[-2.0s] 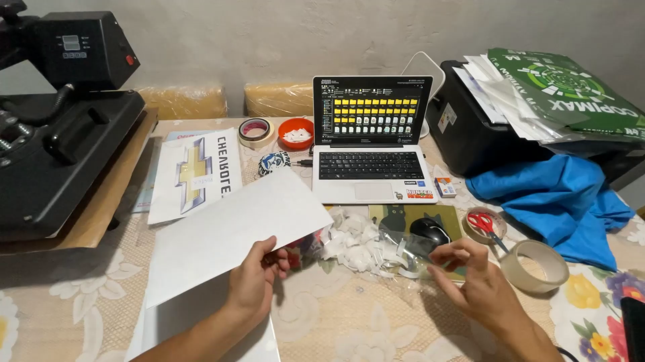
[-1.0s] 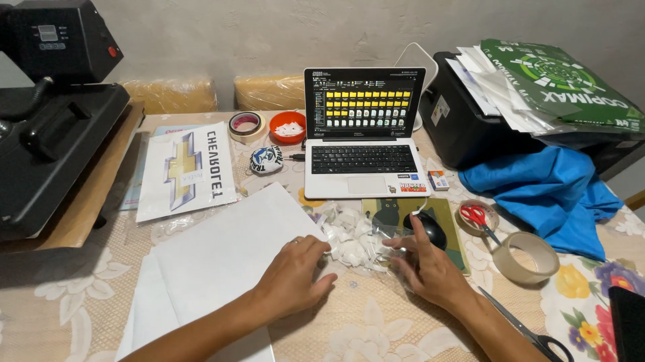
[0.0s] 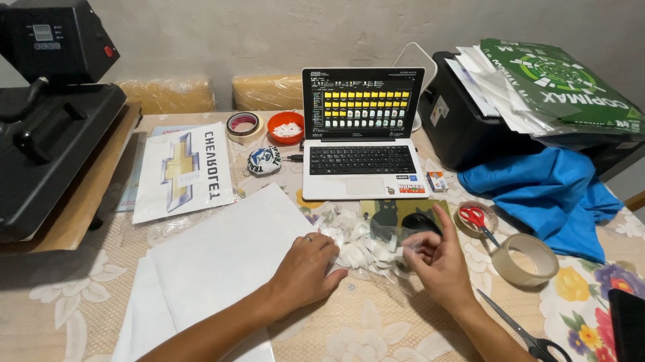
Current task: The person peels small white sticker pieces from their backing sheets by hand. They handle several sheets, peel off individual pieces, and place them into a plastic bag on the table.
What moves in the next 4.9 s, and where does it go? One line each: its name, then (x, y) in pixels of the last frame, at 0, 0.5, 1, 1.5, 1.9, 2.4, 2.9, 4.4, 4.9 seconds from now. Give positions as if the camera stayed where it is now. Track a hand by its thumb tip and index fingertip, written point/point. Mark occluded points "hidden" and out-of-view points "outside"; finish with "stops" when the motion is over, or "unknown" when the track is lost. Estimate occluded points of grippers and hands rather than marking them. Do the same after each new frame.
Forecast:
small white sticker strip: (400, 251) (412, 259) (409, 270) (396, 274) (382, 278) (372, 276) (375, 283) (371, 287) (372, 288)
left hand: (346, 273)/(335, 257) (377, 303)/(379, 292) (373, 285)/(380, 283) (370, 283)/(372, 282) (359, 277)/(360, 280) (362, 277)/(362, 277) (368, 285)/(366, 288) (371, 290)/(370, 296) (370, 292)/(376, 295)
right hand: (407, 250)/(438, 204) (423, 263)/(455, 238) (393, 285)/(410, 277) (388, 287)/(400, 284) (382, 295)/(403, 282) (384, 281)/(400, 285) (373, 293)/(387, 273) (375, 292)/(388, 288) (377, 291)/(391, 287)

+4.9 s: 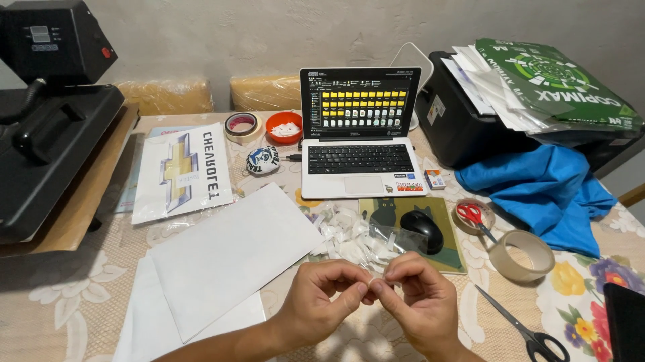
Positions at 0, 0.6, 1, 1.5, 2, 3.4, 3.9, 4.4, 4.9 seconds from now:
small white sticker strip: (371, 283) (377, 285) (383, 283) (383, 282) (380, 279) (384, 276) (382, 276) stops
right hand: (375, 285)/(389, 281) (376, 295)/(401, 264) (373, 294)/(390, 261) (385, 288)/(401, 270) (382, 290)/(397, 266) (387, 283)/(392, 281) (386, 277)/(390, 276) (387, 278)/(410, 277) (374, 288)/(395, 262)

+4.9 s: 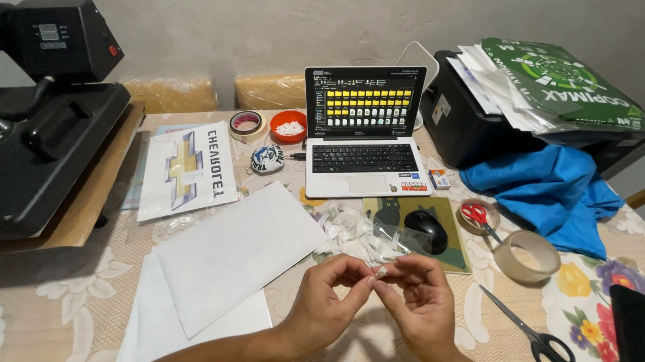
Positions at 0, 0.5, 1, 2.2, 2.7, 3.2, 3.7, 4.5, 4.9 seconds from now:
small white sticker strip: (380, 274) (376, 274) (380, 276) (388, 276) (385, 277) (383, 283) (384, 285) (394, 279) (393, 287)
left hand: (375, 279)/(374, 279) (375, 281)/(374, 280) (375, 283)/(353, 275) (379, 287)/(383, 279) (380, 283)/(382, 279) (377, 287)/(378, 281) (383, 292)/(370, 278) stops
right hand: (376, 288)/(398, 263) (384, 282)/(413, 273) (385, 282)/(406, 264) (389, 284)/(393, 281) (393, 281)/(423, 276) (378, 294)/(403, 270) (391, 284)/(410, 281) (386, 288)/(405, 260) (406, 276)/(407, 273)

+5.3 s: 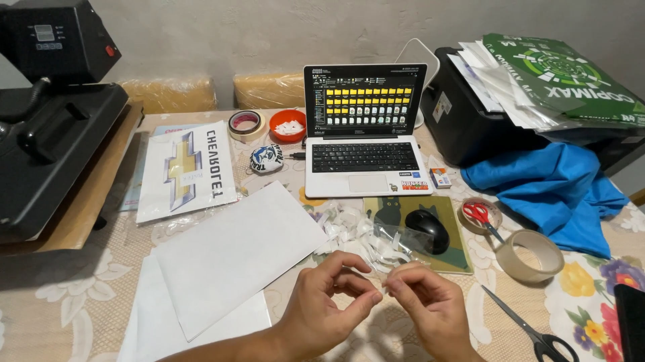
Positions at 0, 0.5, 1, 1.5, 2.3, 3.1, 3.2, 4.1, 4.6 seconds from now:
white paper sheet: (237, 254) (237, 254) (237, 254) (237, 254) (237, 254) (237, 254) (237, 254) (240, 258) (211, 236)
small white sticker strip: (386, 290) (384, 288) (394, 293) (387, 295) (381, 270) (427, 242) (423, 248) hidden hidden
left hand: (379, 295)/(368, 274) (390, 301)/(388, 292) (385, 298)/(385, 304) (385, 300)/(386, 307) (288, 145)/(288, 142) (276, 110)/(269, 120) (277, 152)/(260, 158) (256, 234)/(223, 203) (212, 181)/(218, 178)
right hand: (393, 284)/(387, 286) (397, 279)/(391, 285) (379, 300)/(383, 291) (398, 281)/(386, 298) (385, 275)/(388, 271) (435, 246)/(431, 241) (429, 253)/(424, 248) (360, 303)/(362, 301) (369, 298)/(363, 296)

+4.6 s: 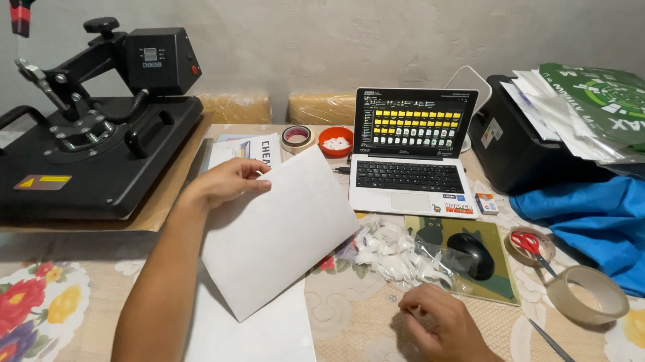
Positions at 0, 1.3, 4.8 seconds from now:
white paper sheet: (277, 231) (348, 219) (315, 214)
left hand: (271, 186)/(276, 184) (388, 292)/(418, 278) unknown
right hand: (409, 314)/(403, 311) (401, 263)/(402, 248) (398, 269)/(408, 267)

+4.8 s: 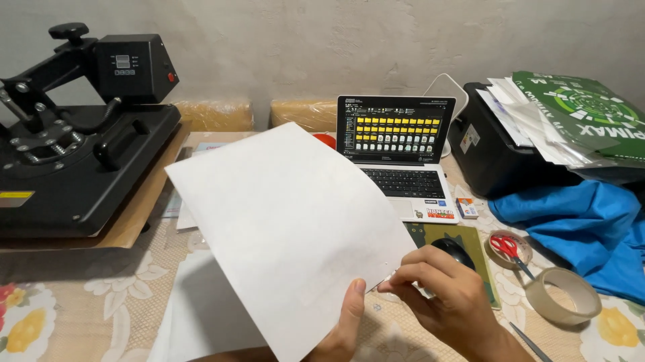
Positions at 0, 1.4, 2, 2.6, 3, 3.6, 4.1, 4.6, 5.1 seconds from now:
white paper sheet: (294, 233) (319, 262) (315, 232) (330, 245) (329, 251) (336, 258) (244, 198) (260, 241) (261, 249)
small white sticker strip: (379, 287) (379, 287) (378, 288) (381, 300) (379, 302) hidden hidden hidden hidden
right hand: (383, 284)/(393, 282) (388, 281)/(388, 283) (384, 282)/(386, 284) (383, 309)/(389, 303) (380, 315)/(384, 306) (388, 306)/(384, 303) (412, 283)/(419, 270) (442, 298)/(451, 244) (403, 292)/(424, 239)

